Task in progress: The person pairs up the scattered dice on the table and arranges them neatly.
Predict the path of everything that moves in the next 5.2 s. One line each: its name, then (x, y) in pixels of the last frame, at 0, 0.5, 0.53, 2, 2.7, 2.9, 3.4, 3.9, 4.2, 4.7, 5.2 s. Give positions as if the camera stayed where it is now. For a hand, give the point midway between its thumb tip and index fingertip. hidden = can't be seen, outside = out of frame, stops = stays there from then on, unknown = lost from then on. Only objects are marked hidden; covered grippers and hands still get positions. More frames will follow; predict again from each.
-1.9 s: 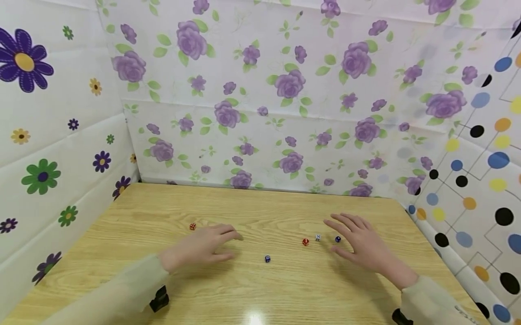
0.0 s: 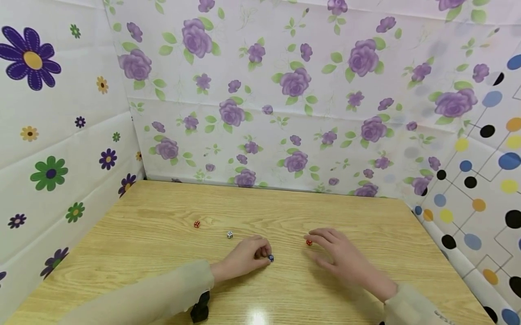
blue die: (271, 258) (261, 260) (260, 260) (263, 269) stops
left hand: (267, 256) (258, 259) (257, 259) (258, 266) stops
right hand: (304, 244) (290, 255) (289, 256) (263, 267) (263, 267) (263, 267) (263, 267) (276, 256) (289, 241) (317, 223) (325, 223)

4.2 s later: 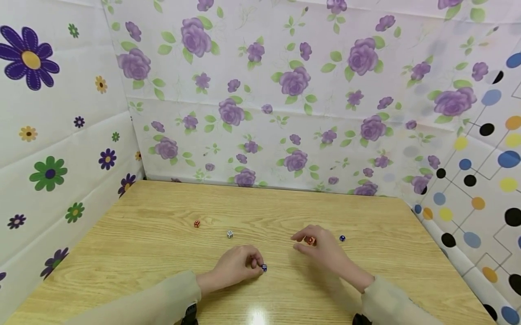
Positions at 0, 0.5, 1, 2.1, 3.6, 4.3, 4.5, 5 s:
blue die: (343, 238) (343, 238) (343, 238) (343, 238) (339, 237) (321, 243) (315, 246) (297, 255)
right hand: (289, 240) (317, 222) (325, 222) (337, 230) (333, 236) (316, 241) (310, 244) (294, 253)

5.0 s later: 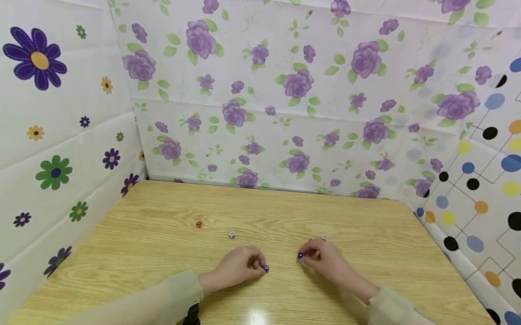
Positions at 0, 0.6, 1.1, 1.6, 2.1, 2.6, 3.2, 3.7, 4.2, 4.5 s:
blue die: (300, 256) (287, 266) (283, 268) (279, 269) (275, 270) stops
right hand: (296, 254) (283, 265) (279, 267) (276, 268) (272, 269) stops

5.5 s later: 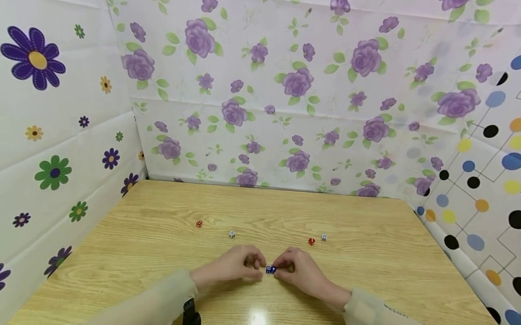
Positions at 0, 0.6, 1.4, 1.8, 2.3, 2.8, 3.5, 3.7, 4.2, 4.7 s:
red die: (199, 223) (199, 223) (199, 223) (200, 222) (199, 223) (203, 220) (238, 225) (249, 230) (268, 255) (271, 260)
left hand: (261, 267) (233, 235) (202, 220) (200, 221) (199, 221) (203, 218) (236, 224) (247, 231) (264, 253) (266, 258)

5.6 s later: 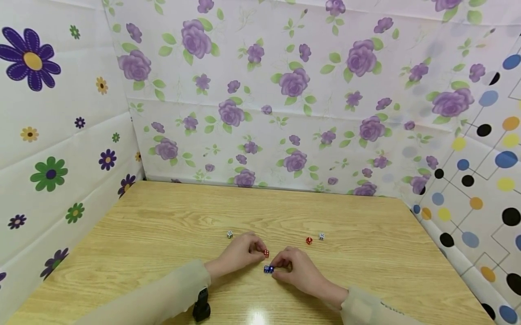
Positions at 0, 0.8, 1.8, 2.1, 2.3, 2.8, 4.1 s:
right hand: (269, 268) (268, 268) (270, 266) (287, 242) (299, 231) (304, 237) (299, 239)

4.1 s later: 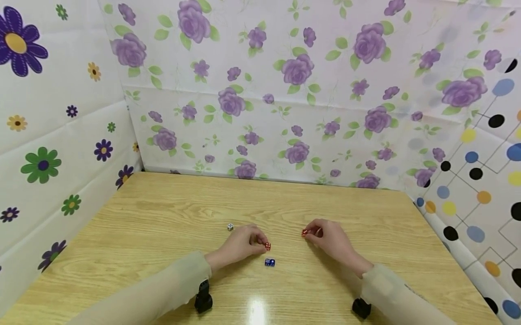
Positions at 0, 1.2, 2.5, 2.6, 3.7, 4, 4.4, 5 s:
red die: (305, 233) (277, 246) (273, 245) stops
right hand: (301, 233) (274, 246) (271, 246) (271, 246) (271, 246) (271, 246) (271, 246) (284, 232)

